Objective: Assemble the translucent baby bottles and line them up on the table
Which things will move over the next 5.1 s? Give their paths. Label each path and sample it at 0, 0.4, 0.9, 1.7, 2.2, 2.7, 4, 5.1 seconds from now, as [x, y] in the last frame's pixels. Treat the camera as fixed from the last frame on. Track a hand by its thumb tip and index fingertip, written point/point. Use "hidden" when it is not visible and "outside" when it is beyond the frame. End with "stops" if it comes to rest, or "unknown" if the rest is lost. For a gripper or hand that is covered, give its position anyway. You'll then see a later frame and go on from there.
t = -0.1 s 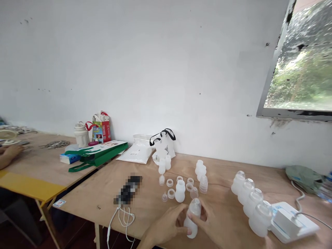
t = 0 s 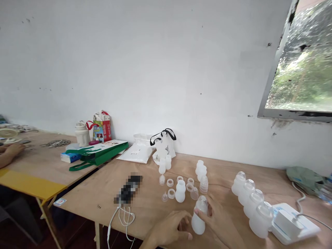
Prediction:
capped translucent baby bottle: [200, 215] [220, 207] [229, 201] hidden hidden [231, 175] stops
left hand: [193, 244]/[194, 224] [196, 234]/[197, 233] [196, 230]/[197, 231] [196, 232]/[196, 233] [196, 232]/[197, 233] [193, 222]/[193, 229] [185, 214]/[182, 220] [185, 214]/[182, 220]
right hand: [197, 208]/[200, 206] [219, 200]/[219, 196] [230, 192]/[227, 188] unknown

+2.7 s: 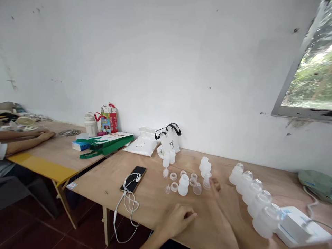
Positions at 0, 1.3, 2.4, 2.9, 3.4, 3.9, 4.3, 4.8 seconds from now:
left hand: [194, 215]/[194, 222] [187, 206]/[184, 212] [187, 206]/[183, 212] [187, 206]/[184, 212] [180, 191]/[180, 197] [178, 196]/[179, 184] [179, 199]/[180, 191] [172, 193]/[178, 191]
right hand: [211, 182]/[210, 182] [192, 208]/[186, 203] stops

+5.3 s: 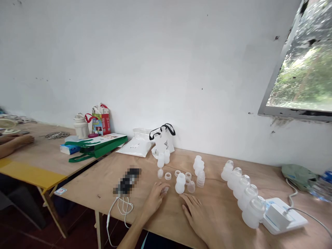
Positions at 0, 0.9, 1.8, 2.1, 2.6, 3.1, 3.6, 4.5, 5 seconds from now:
translucent screw ring: [165, 190] [179, 196] [182, 192] [184, 197] [188, 197] [192, 202] [192, 206] [185, 198] [193, 192]
clear silicone nipple: hidden [179, 208] [188, 196] [186, 199] [188, 199] [191, 196] [190, 200] [183, 196] [196, 191]
left hand: [165, 193]/[170, 188] [185, 203]/[183, 194] [185, 198]/[184, 186] [187, 202]/[189, 192] [189, 203]/[188, 197] [195, 212]/[197, 200] [186, 218]/[189, 202] [184, 196]/[185, 196] [176, 187]/[174, 183]
right hand: [186, 206]/[179, 197] [178, 214]/[185, 213] [190, 202]/[188, 203] [186, 205]/[184, 206] [189, 204]/[187, 206] [191, 202]/[190, 201] [189, 203]/[192, 210] [186, 202]/[182, 192] [198, 189]/[195, 183]

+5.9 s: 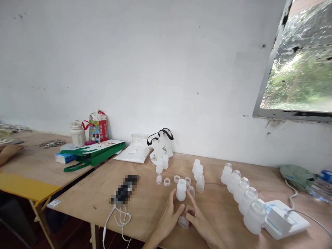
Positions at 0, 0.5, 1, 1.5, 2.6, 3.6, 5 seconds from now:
translucent baby bottle body: [181, 190] [181, 191] [172, 196] [181, 209] [183, 214] stops
translucent screw ring: [184, 222] [184, 224] [181, 231] [191, 203] [190, 210] [190, 212] [188, 214]
clear silicone nipple: [185, 217] [185, 218] [182, 225] [195, 201] [195, 209] hidden [194, 213]
left hand: [184, 205]/[178, 189] [183, 205]/[177, 189] [179, 198]/[172, 189] [183, 220]/[186, 206] [189, 224]/[187, 214] [189, 226]/[186, 214] [189, 228]/[185, 216]
right hand: [183, 210]/[185, 190] [182, 216]/[181, 193] [181, 224]/[174, 207] [195, 203]/[191, 200] [192, 212]/[188, 210] unknown

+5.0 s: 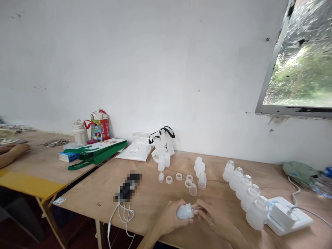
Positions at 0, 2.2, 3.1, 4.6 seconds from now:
translucent baby bottle body: [184, 212] [185, 208] [187, 211] [189, 217]
translucent screw ring: [191, 210] [191, 204] [191, 203] [196, 212]
left hand: [192, 224]/[188, 212] [190, 211]/[189, 206] [194, 220]/[193, 203] [195, 220]/[197, 207]

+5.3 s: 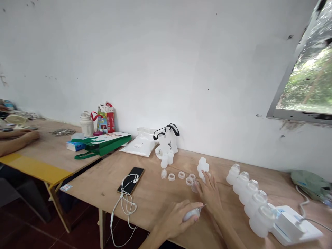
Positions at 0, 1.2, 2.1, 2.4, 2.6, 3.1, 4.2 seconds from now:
translucent baby bottle body: [191, 215] [187, 205] stops
translucent screw ring: [199, 210] [193, 201] [193, 203] stops
clear silicone nipple: [203, 206] [197, 199] hidden hidden hidden hidden hidden
clear dome bottle cap: [195, 187] [198, 199] [197, 201] stops
left hand: [198, 219]/[202, 205] [191, 212]/[189, 199] [192, 214]/[186, 205] [191, 214]/[187, 205] stops
right hand: [197, 183]/[197, 182] [196, 201]/[194, 195] [192, 200]/[190, 204] [191, 199]/[192, 208] stops

